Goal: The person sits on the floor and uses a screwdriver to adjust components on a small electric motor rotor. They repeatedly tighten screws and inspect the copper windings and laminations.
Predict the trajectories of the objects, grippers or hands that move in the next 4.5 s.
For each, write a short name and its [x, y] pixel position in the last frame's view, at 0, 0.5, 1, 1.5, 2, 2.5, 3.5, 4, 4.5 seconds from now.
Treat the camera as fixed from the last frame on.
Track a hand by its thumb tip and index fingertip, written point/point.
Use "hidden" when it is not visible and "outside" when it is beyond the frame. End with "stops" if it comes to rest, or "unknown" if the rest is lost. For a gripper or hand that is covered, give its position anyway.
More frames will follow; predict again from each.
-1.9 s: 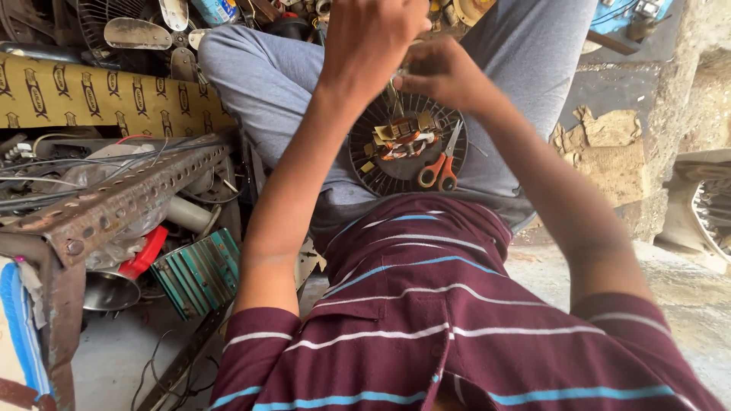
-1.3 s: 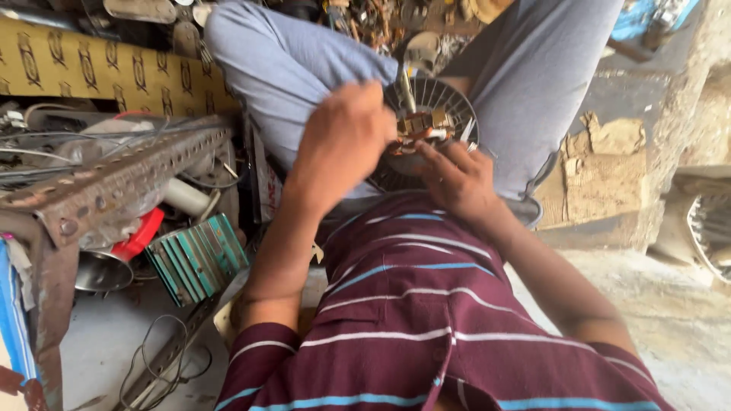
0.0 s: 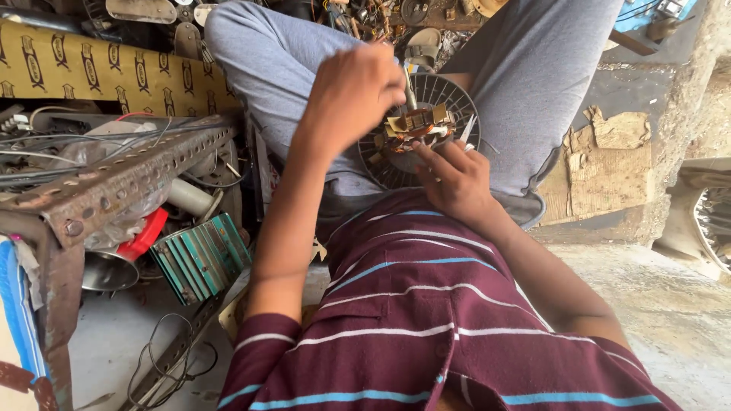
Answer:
small electric motor with copper windings and round black grille: [418, 127] [422, 142] [426, 128] [418, 133] [422, 122] [419, 129] [422, 126] [423, 127] [420, 120]
left hand: [401, 97]/[390, 97] [442, 48]/[434, 43] [402, 128]/[385, 127] [455, 2]/outside [401, 162]/[387, 156] [449, 6]/[438, 17] [444, 23]/[432, 30] outside [421, 198]/[407, 194]
right hand: [423, 169]/[418, 149] [426, 84]/[415, 67] [433, 159]/[423, 138] [423, 73]/[425, 60] [432, 156]/[425, 138] [428, 76]/[429, 64] [427, 72]/[426, 63] [413, 77]/[409, 70] [440, 120]/[435, 110]

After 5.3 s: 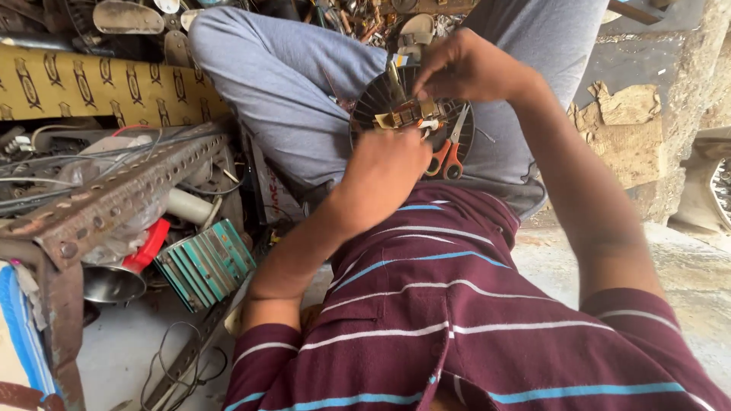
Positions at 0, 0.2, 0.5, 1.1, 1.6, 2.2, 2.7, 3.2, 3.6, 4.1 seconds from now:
small electric motor with copper windings and round black grille: [408, 119] [403, 129] [410, 126] [420, 130] [411, 123] [428, 135] [410, 130] [419, 132] [413, 120] [411, 132]
left hand: [417, 160]/[408, 166] [410, 192]/[396, 190] [390, 115]/[386, 108] [422, 58]/[414, 64] [385, 130]/[372, 130] [423, 98]/[413, 95] [383, 114]/[372, 114] [422, 67]/[409, 70] [400, 176]/[385, 172] [426, 1]/[418, 5]
right hand: [426, 89]/[415, 84] [429, 125]/[420, 115] [422, 157]/[411, 133] [410, 73]/[404, 63] [419, 161]/[409, 144] [412, 83]/[407, 76] [419, 169]/[413, 145] [409, 80]/[402, 67] [425, 160]/[417, 144] [403, 71]/[408, 49]

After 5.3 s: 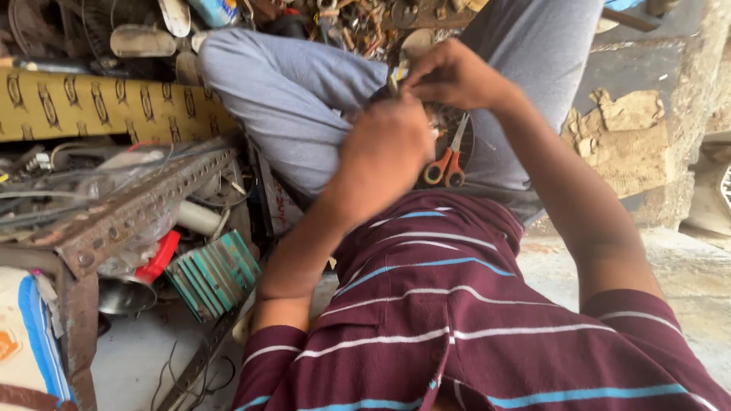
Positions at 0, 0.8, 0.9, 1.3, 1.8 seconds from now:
left hand: [422, 136]/[412, 138] [418, 3]/[407, 5] [421, 51]/[407, 52] [397, 167]/[388, 172] [426, 2]/[417, 1]
right hand: [408, 98]/[412, 93] [404, 76]/[400, 60] [408, 82]/[405, 71] [423, 161]/[413, 143] [405, 83]/[404, 58]

